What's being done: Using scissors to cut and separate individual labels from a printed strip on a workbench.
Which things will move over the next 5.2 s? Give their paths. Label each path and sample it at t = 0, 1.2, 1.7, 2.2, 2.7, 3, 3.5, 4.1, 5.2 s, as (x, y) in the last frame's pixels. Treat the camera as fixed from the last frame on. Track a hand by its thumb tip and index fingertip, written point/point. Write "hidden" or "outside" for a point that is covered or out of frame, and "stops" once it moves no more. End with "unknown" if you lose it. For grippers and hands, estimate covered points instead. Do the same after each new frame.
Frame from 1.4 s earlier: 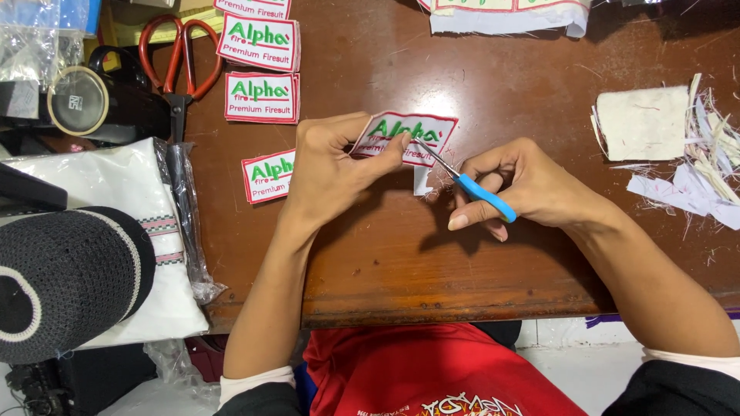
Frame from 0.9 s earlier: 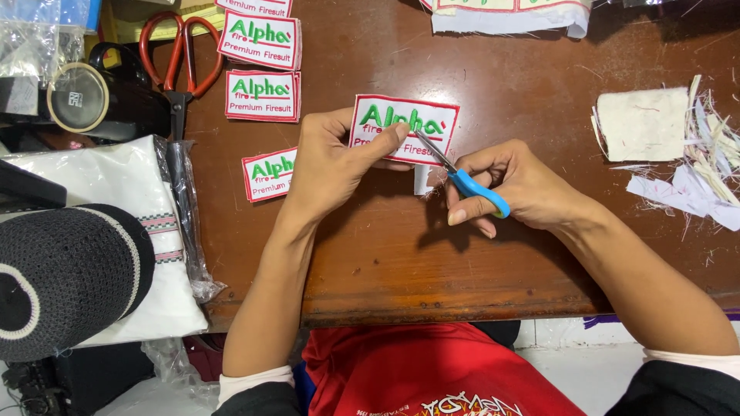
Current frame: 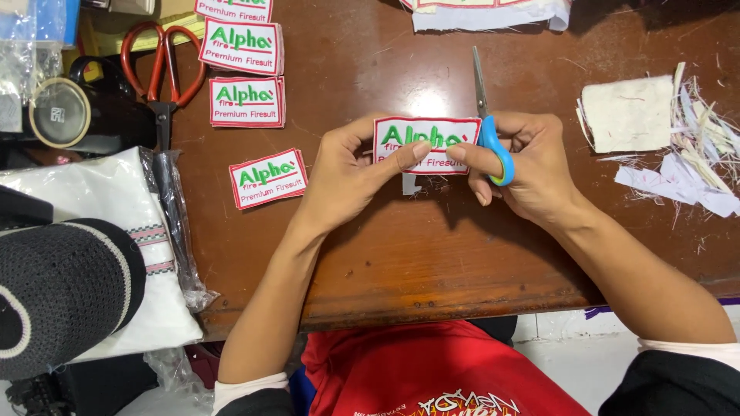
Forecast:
embroidered Alpha label: (427, 146) (436, 140) (439, 135) (439, 136) (436, 135) (437, 135) (437, 134) (433, 138) (433, 132)
left hand: (428, 150)/(421, 127) (435, 141)/(430, 142) (440, 143)/(436, 140) (439, 142)/(435, 139) (436, 138)/(436, 140) (433, 141)/(433, 142) (429, 149)/(433, 145) (431, 149)/(429, 141) (432, 148)/(419, 136)
right hand: (448, 148)/(459, 148) (455, 152)/(470, 160) (455, 151)/(467, 160) (452, 154)/(463, 160) (450, 155)/(466, 165) (449, 155)/(464, 163) (451, 155)/(468, 163) (452, 152)/(472, 163) (458, 149)/(460, 143)

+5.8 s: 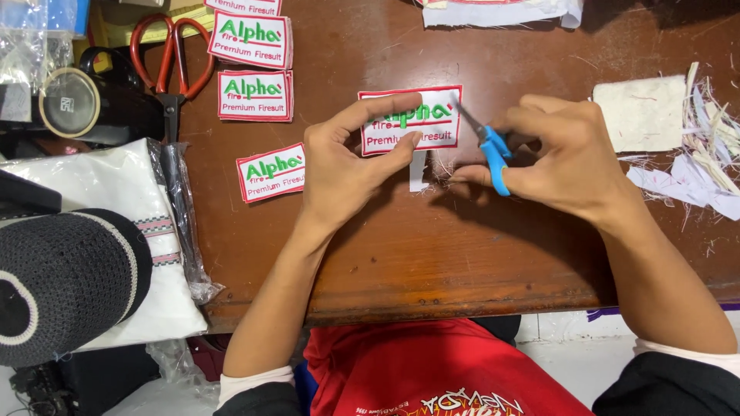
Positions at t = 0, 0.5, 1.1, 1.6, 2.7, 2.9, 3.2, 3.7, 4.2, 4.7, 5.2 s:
embroidered Alpha label: (410, 120) (402, 125) (399, 128) (399, 130) (392, 104) (392, 87) (394, 77) (437, 108) (452, 97) (449, 104) (430, 88)
blue-handled scissors: (486, 138) (463, 144) (462, 145) (463, 146) (474, 138) (472, 146) (477, 139) (528, 93) (543, 78) (539, 82) (553, 73)
left hand: (418, 135)/(416, 102) (406, 140)/(408, 102) (403, 142)/(407, 103) (400, 142)/(408, 103) (394, 119)/(403, 100) (416, 132)/(404, 84) (411, 153)/(404, 76) (422, 163)/(447, 105) (383, 130)/(381, 79) (405, 118)/(407, 120) (399, 107)/(402, 128)
right hand: (458, 177)/(495, 149) (476, 156)/(482, 137) (482, 144)/(488, 144) (494, 137)/(486, 134) (511, 125)/(492, 114) (507, 127)/(492, 122) (516, 117)/(497, 112) (475, 125)/(496, 93) (487, 110)/(516, 84) (484, 116)/(509, 94) (495, 111)/(509, 108)

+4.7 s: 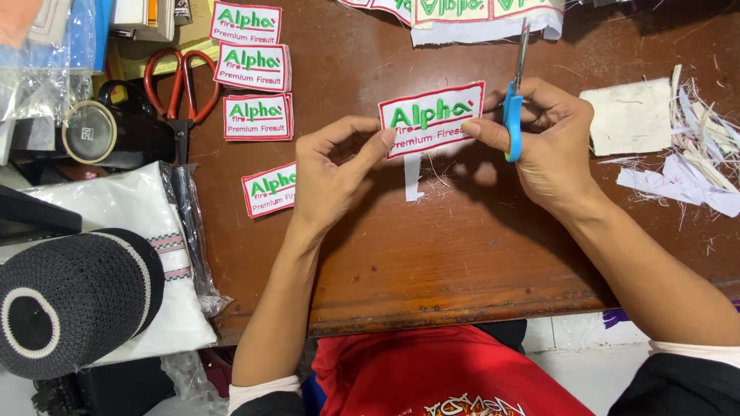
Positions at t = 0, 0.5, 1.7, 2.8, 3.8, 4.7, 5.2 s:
embroidered Alpha label: (431, 120) (411, 106) (420, 104) stops
blue-handled scissors: (515, 96) (525, 87) (445, 172) (437, 172) stops
right hand: (467, 129)/(488, 108) (475, 124)/(488, 121) (434, 218)/(441, 215) (426, 218)/(424, 203) (419, 222)/(419, 202) (429, 223)/(428, 205) (421, 225)/(419, 201)

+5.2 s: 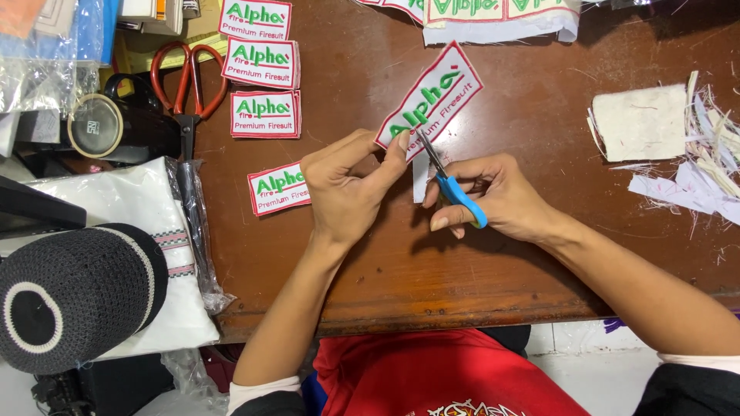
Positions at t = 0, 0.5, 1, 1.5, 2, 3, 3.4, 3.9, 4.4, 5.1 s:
embroidered Alpha label: (430, 103) (439, 106) (435, 105) (430, 103) (463, 114) (445, 130) (446, 130) (445, 131) (446, 130) (415, 105)
blue-handled scissors: (445, 179) (444, 181) (448, 182) (451, 190) (523, 118) (503, 140) (503, 140) (503, 140) (503, 139) (482, 150)
left hand: (399, 142)/(405, 150) (410, 141)/(410, 142) (408, 143)/(410, 154) (402, 141)/(405, 154) (436, 146)/(439, 151) (445, 161)/(438, 133) (447, 163)/(440, 135) (442, 163)/(436, 136) (446, 164)/(439, 136) (413, 145)/(413, 117)
right hand: (429, 229)/(427, 205) (429, 229)/(428, 200) (435, 236)/(431, 209) (442, 244)/(443, 220) (465, 141)/(485, 126) (459, 155)/(475, 132) (458, 155)/(476, 134) (457, 155)/(475, 134) (457, 154)/(476, 134) (454, 179)/(472, 143)

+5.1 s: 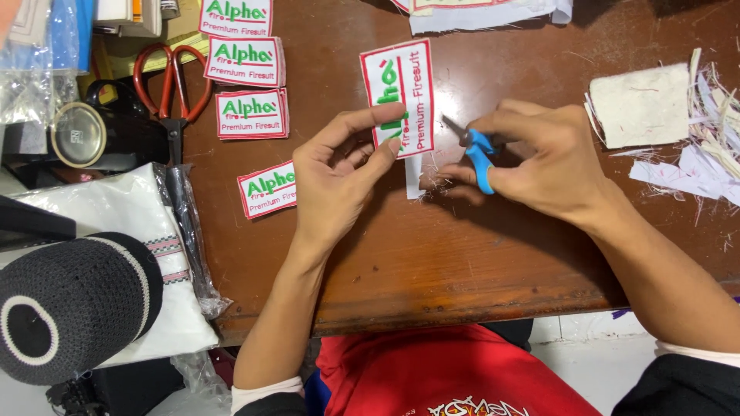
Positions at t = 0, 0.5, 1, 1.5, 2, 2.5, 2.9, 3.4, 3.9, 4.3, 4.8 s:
embroidered Alpha label: (398, 99) (395, 104) (392, 103) (386, 97) (412, 119) (422, 168) (422, 154) (414, 155) (395, 154) stops
blue-handled scissors: (472, 143) (453, 145) (455, 144) (453, 145) (489, 112) (494, 111) (467, 146) (465, 149) (456, 157) (449, 161) (448, 163)
left hand: (398, 142)/(396, 112) (396, 144)/(392, 113) (395, 143)/(391, 111) (398, 142)/(388, 111) (428, 156)/(385, 135) (417, 170)/(419, 144) (421, 152)/(425, 143) (432, 165)/(434, 147) (392, 139)/(395, 133) (382, 139)/(392, 136) (381, 141)/(389, 140)
right hand: (444, 174)/(461, 137) (468, 146)/(470, 126) (479, 151)/(475, 128) (474, 158)/(472, 129) (447, 143)/(460, 124) (452, 139)/(469, 116) (439, 158)/(458, 129) (439, 166)/(455, 138) (447, 191)/(453, 163) (441, 203)/(443, 163) (440, 199)/(451, 166)

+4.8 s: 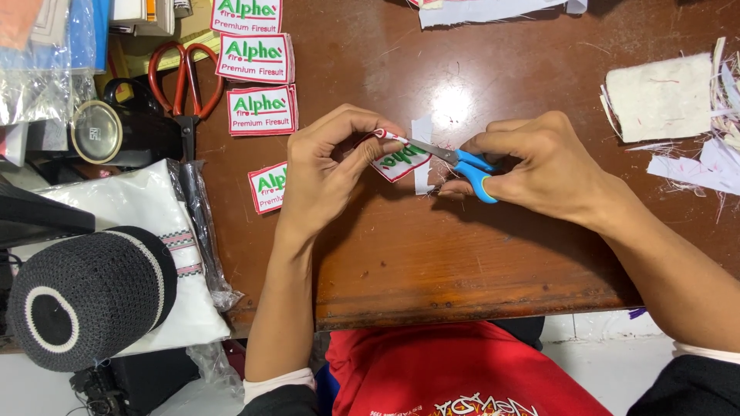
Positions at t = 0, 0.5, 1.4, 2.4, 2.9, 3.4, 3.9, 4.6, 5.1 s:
embroidered Alpha label: (399, 154) (398, 153) (395, 157) (394, 150) (391, 152) (395, 152) (392, 156) (393, 140) (391, 147)
blue-handled scissors: (457, 159) (459, 154) (459, 150) (457, 154) (455, 160) (458, 158) (461, 177) stops
left hand: (388, 137)/(396, 136) (388, 135)/(394, 131) (398, 141)/(397, 132) (378, 143)/(389, 135) (380, 146)/(390, 143) (378, 147)/(387, 143) (376, 140)/(384, 128) (389, 143)/(372, 106) (390, 148)/(375, 118)
right hand: (448, 195)/(460, 163) (460, 169)/(475, 159) (478, 155)/(479, 141) (469, 156)/(478, 145) (477, 164)/(474, 151) (476, 161)/(476, 145) (457, 235)/(471, 212) (455, 237)/(466, 219) (453, 236)/(467, 222)

